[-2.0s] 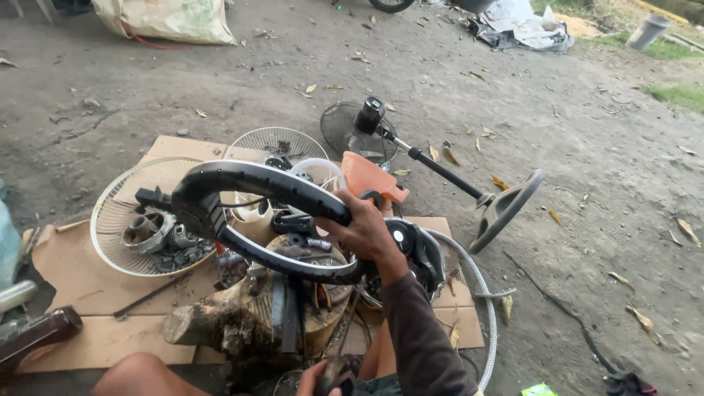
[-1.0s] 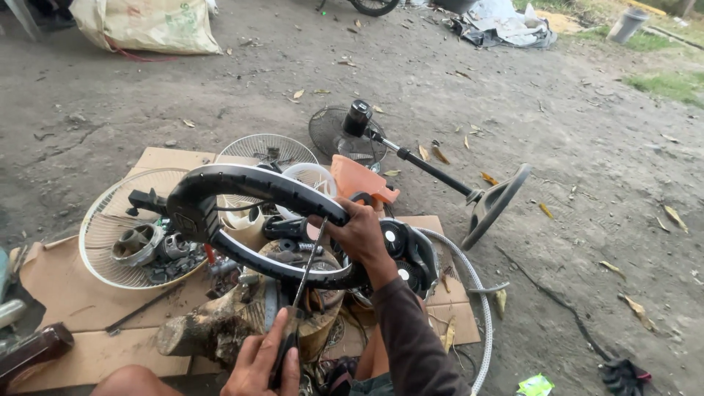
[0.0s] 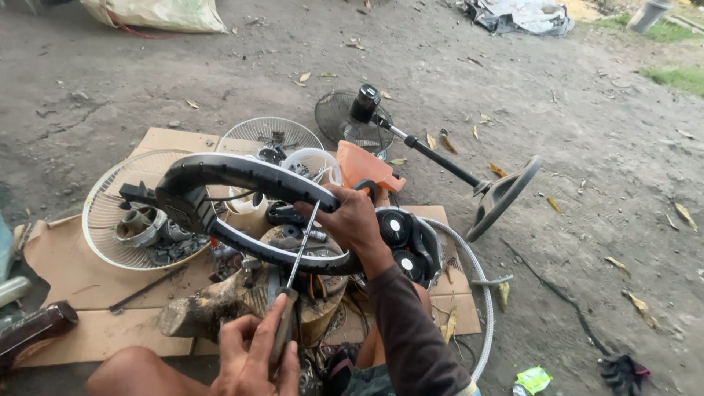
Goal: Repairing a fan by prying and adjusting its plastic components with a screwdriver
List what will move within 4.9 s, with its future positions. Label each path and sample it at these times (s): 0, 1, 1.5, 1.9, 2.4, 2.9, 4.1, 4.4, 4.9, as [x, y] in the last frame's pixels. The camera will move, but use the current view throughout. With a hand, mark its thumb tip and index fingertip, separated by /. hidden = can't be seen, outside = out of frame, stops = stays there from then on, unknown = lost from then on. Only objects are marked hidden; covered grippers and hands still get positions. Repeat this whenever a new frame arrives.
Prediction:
dark-handled screwdriver: [289, 291] [285, 285] [288, 282] [285, 281] [288, 279] [286, 278] [288, 269] stops
left hand: [284, 350]/[279, 302] [278, 343]/[279, 315] [262, 335]/[263, 307] [275, 345]/[251, 319] [268, 341]/[261, 318] [254, 348]/[264, 352] [273, 345]/[245, 336] [254, 335]/[271, 358] [269, 339]/[256, 337]

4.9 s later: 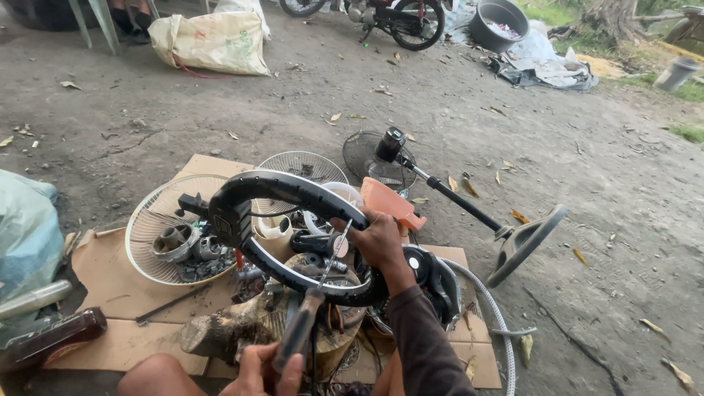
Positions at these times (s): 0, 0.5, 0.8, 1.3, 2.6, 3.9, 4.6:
left hand: [291, 357]/[279, 354] [295, 354]/[274, 337] [296, 357]/[271, 343] [291, 352]/[272, 334] [292, 352]/[271, 336] [275, 348]/[266, 344] [268, 343]/[279, 360]

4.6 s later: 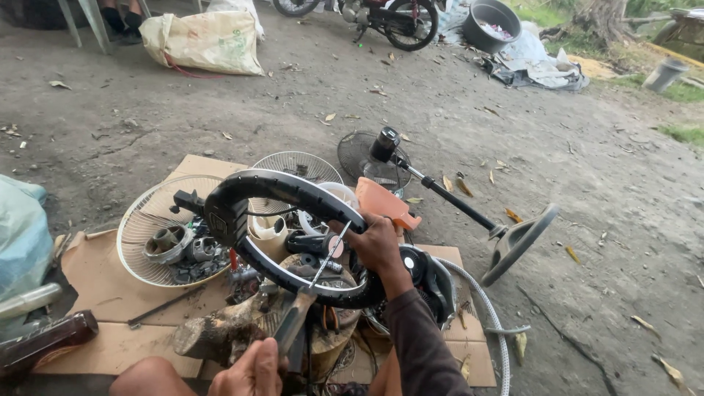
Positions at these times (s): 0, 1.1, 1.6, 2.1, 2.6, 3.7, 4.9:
left hand: [265, 344]/[277, 361] [278, 344]/[278, 349] [286, 358]/[267, 338] [283, 353]/[272, 328] [281, 341]/[265, 323] [277, 335]/[282, 323] [281, 334]/[286, 342]

